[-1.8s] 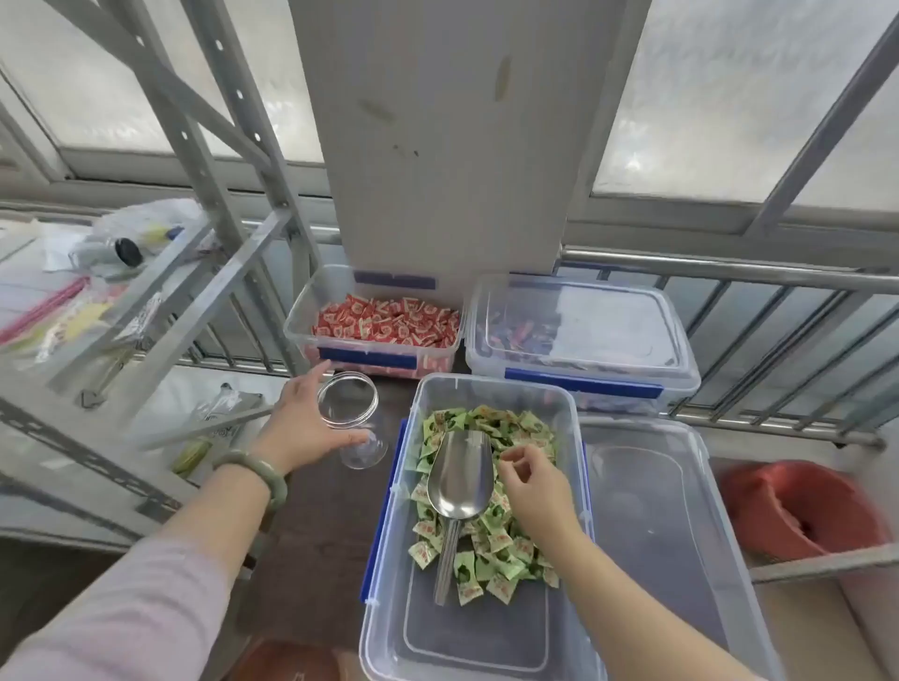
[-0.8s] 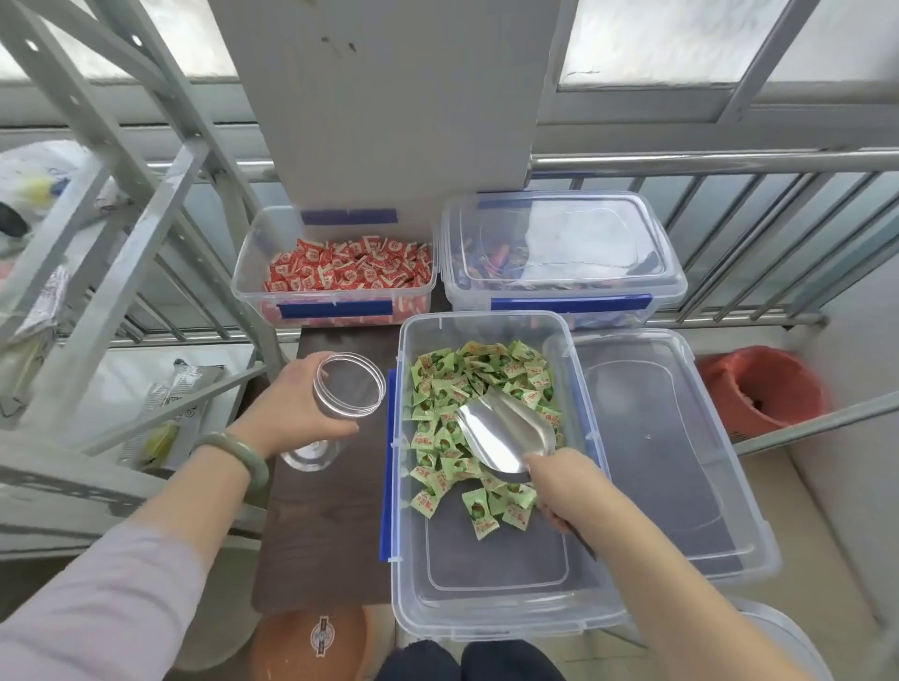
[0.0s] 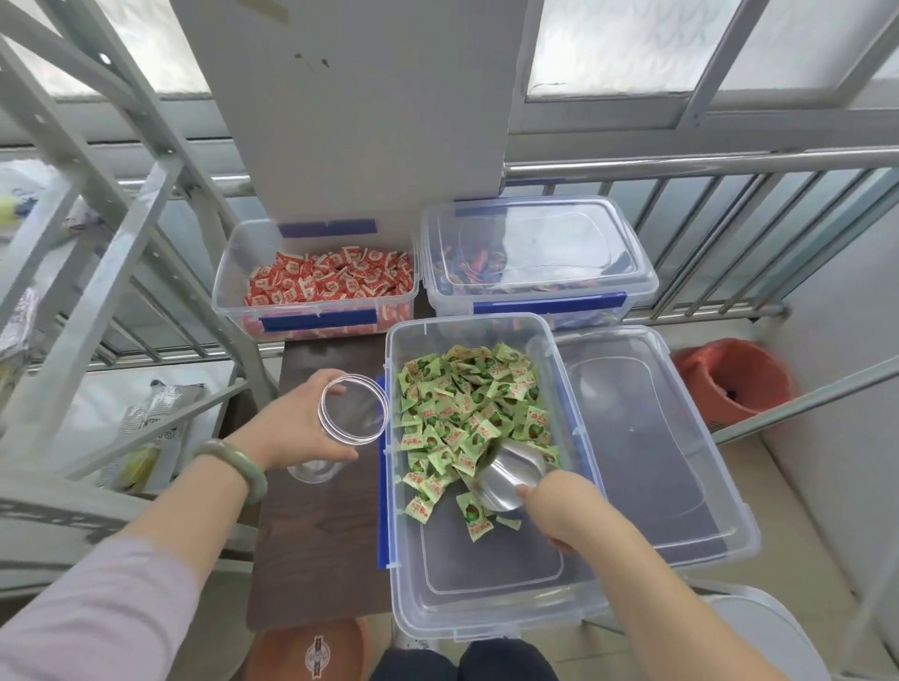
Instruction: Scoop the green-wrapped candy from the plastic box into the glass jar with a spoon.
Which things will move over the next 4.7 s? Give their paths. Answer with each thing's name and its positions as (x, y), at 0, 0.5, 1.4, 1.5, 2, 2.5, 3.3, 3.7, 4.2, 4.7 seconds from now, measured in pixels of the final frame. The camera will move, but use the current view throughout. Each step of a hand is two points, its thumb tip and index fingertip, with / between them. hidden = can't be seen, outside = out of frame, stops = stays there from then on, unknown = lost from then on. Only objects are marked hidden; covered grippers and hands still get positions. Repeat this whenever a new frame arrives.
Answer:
clear glass jar: (340, 425) (339, 425) (351, 404) (352, 402) stops
metal scoop: (511, 479) (463, 426) (476, 370) (467, 360) (436, 353) (417, 346) (513, 390) (523, 467) (479, 413) (474, 413)
scoopful of green-wrapped candies: hidden (446, 398) (442, 355) (430, 352) (415, 364) (404, 368) (353, 420) stops
left hand: (363, 452)/(352, 370) (362, 450)/(353, 374) (397, 422)/(362, 345) (398, 419)/(366, 342) (406, 423)/(376, 342) (403, 425)/(379, 343) (389, 422)/(348, 348) stops
right hand: (566, 523)/(533, 455) (475, 447)/(478, 455) (514, 384)/(518, 413) (510, 371)/(522, 404) (469, 330)/(509, 340) (446, 314)/(471, 308) (552, 401)/(561, 418) (583, 482)/(552, 466) (527, 442)/(490, 410) (517, 446)/(510, 409)

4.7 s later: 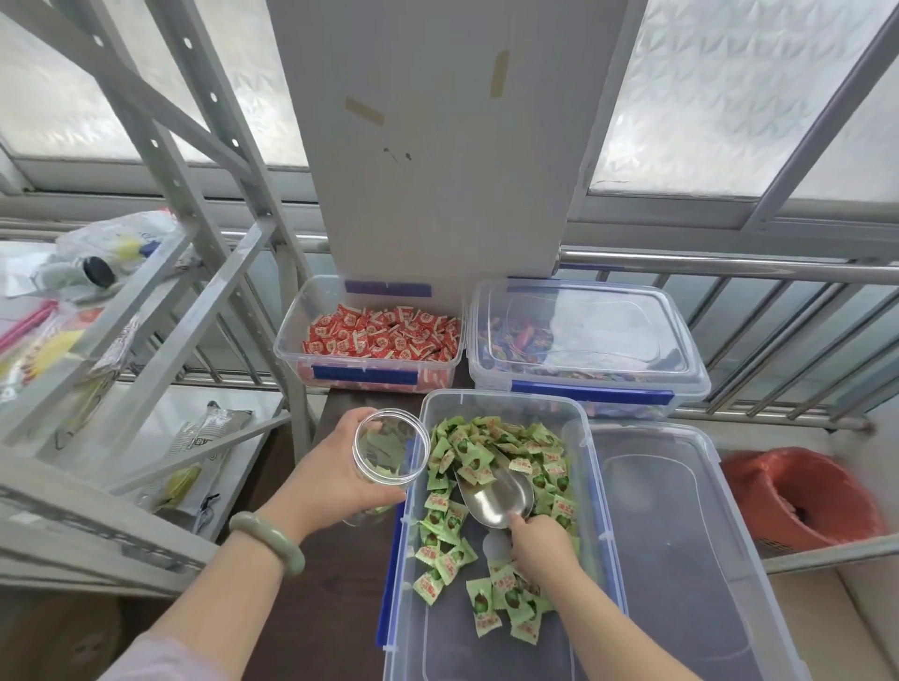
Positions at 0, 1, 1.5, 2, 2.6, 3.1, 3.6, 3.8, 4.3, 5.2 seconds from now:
metal scoop: (497, 494) (472, 434) (437, 421) (481, 429) (530, 521) (494, 480) (486, 482) (489, 490) (514, 451) (447, 428)
left hand: (410, 494)/(386, 410) (416, 497)/(388, 408) (415, 499)/(398, 415) (411, 496)/(388, 415) (410, 496)/(389, 415) stops
right hand: (538, 539)/(536, 496) (515, 422)/(544, 459) (468, 384)/(489, 397) (524, 425)/(559, 458) (564, 563)/(549, 505) (535, 507)/(524, 463) (495, 504)/(495, 530) (502, 515)/(501, 542) (542, 469)/(539, 500) (464, 401)/(509, 413)

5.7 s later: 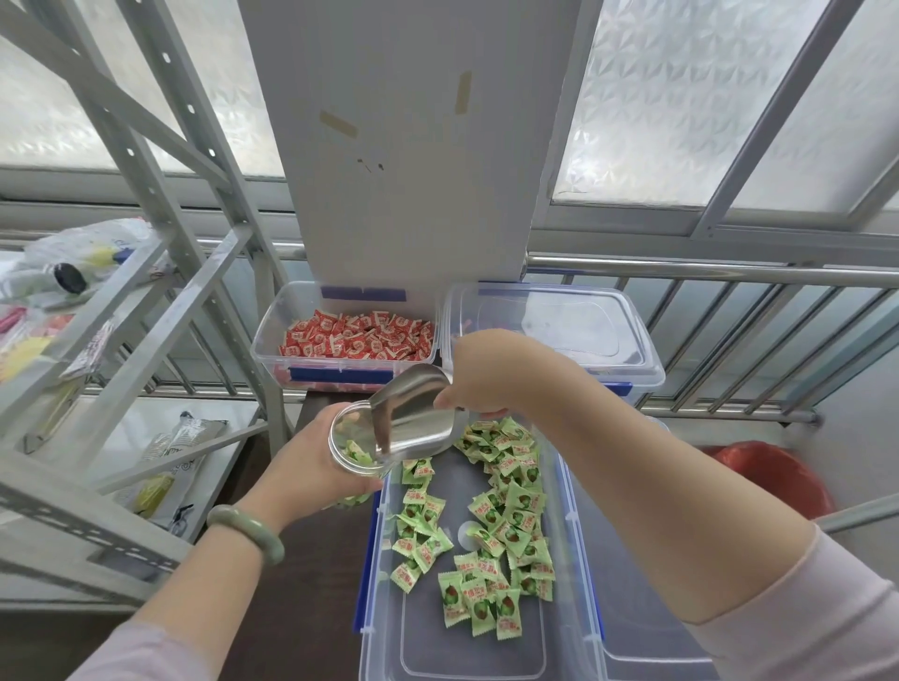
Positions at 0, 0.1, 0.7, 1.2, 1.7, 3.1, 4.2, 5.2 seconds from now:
metal scoop: (420, 410) (428, 407) (509, 540) (451, 523) (453, 476) (433, 414) (492, 475) (449, 471)
scoopful of green-wrapped candies: (357, 472) (357, 472) (356, 469) (357, 465) (357, 463) (364, 462) (360, 460) (366, 452)
left hand: (388, 484)/(370, 407) (386, 484)/(367, 409) (386, 484)/(373, 408) (385, 482)/(374, 407) (387, 480)/(378, 411) (398, 478)/(392, 400) (392, 477)/(373, 400) (395, 470)/(384, 403)
right hand: (439, 388)/(478, 395) (455, 392)/(494, 402) (540, 542)/(548, 548) (504, 562)/(481, 515) (465, 505)/(466, 518) (473, 397)/(491, 405) (548, 496)/(533, 484) (463, 492)/(468, 510)

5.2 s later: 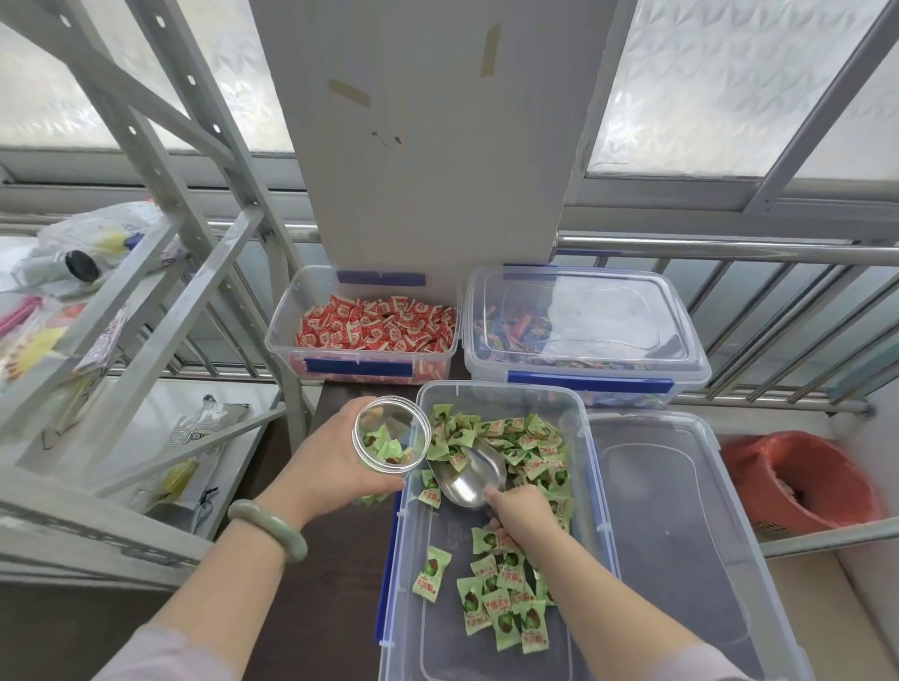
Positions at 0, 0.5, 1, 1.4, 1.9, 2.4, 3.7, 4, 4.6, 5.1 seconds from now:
clear glass jar: (385, 449) (381, 452) (380, 450) (379, 453) stops
metal scoop: (471, 472) (474, 469) (505, 430) (450, 427) (439, 418) (436, 418) (507, 474) (539, 513) (474, 461) (470, 454)
left hand: (413, 481)/(402, 410) (408, 484)/(396, 409) (411, 483)/(398, 411) (405, 492)/(392, 404) (401, 491)/(384, 407) (398, 495)/(383, 421) (399, 496)/(375, 414) stops
right hand: (485, 495)/(491, 514) (494, 493)/(493, 513) (544, 448)/(546, 478) (487, 410)/(523, 426) (480, 392)/(490, 390) (480, 394)/(497, 399) (554, 508)/(544, 485) (568, 509)/(571, 511) (494, 475)/(502, 508) (488, 474)/(485, 503)

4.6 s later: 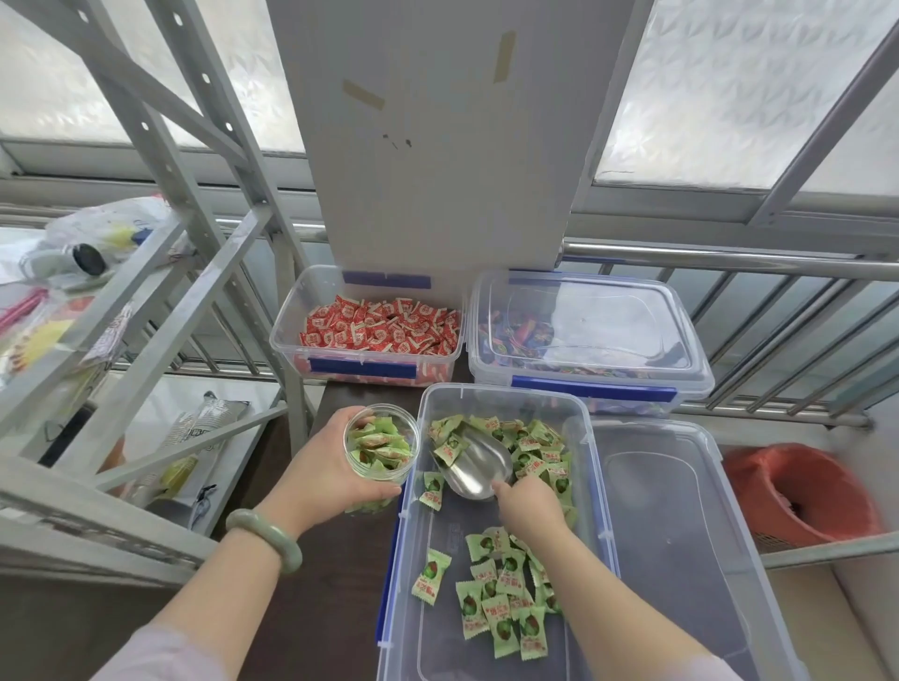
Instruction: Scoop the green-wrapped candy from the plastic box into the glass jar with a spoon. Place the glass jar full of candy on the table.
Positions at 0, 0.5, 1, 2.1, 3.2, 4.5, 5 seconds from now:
clear glass jar: (378, 456) (379, 458) (379, 455) (370, 457) (359, 453) (331, 460) (331, 462)
metal scoop: (476, 465) (473, 458) (485, 449) (423, 410) (450, 399) (494, 494) (499, 502)
scoopful of green-wrapped candies: (377, 465) (378, 466) (377, 463) (369, 467) (360, 464) (335, 471) (334, 469)
left hand: (405, 491)/(380, 411) (405, 495)/(383, 413) (404, 493)/(385, 413) (396, 492)/(374, 413) (383, 487)/(359, 416) (333, 446)/(267, 405) (475, 463)/(479, 425)
right hand: (496, 479)/(503, 513) (490, 478)/(487, 507) (513, 481)/(513, 509) (467, 379)/(483, 386) (496, 397)/(534, 423) (512, 508)/(534, 493) (623, 497)/(637, 475)

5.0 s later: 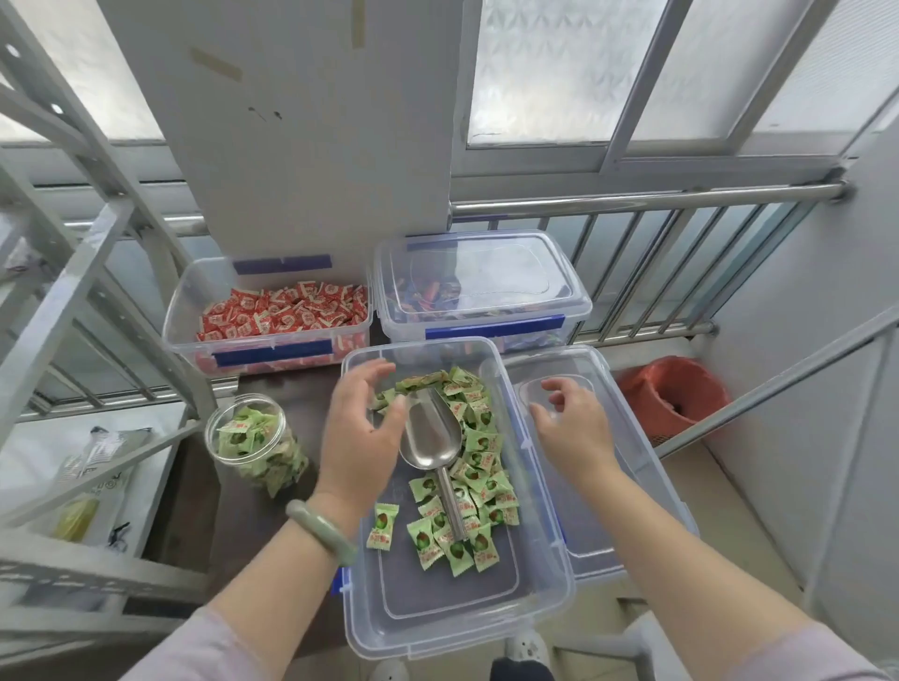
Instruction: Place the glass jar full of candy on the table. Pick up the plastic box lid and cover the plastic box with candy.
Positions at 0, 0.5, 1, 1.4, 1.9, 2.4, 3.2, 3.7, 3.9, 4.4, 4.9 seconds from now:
clear plastic box lid: (597, 456) (597, 456) (592, 454) (619, 466) (602, 452) (433, 484) (430, 486) (454, 487) stops
left hand: (400, 397)/(397, 363) (608, 446)/(578, 421) (584, 467)/(525, 459) (580, 476)/(528, 475) (537, 440)/(494, 436) (345, 466)/(331, 486) (356, 472)/(346, 473) (381, 480)/(326, 479) (393, 480)/(336, 472) (383, 480)/(363, 466) (379, 474)/(347, 451)
right hand: (532, 403)/(542, 384) (630, 423)/(633, 404) (628, 441)/(636, 408) (657, 430)/(663, 423) (652, 389)/(655, 395) (511, 420)/(515, 443) (495, 427)/(505, 443) (506, 427)/(536, 444) (510, 422)/(538, 420) (516, 425)/(533, 439) (512, 427)/(531, 402)

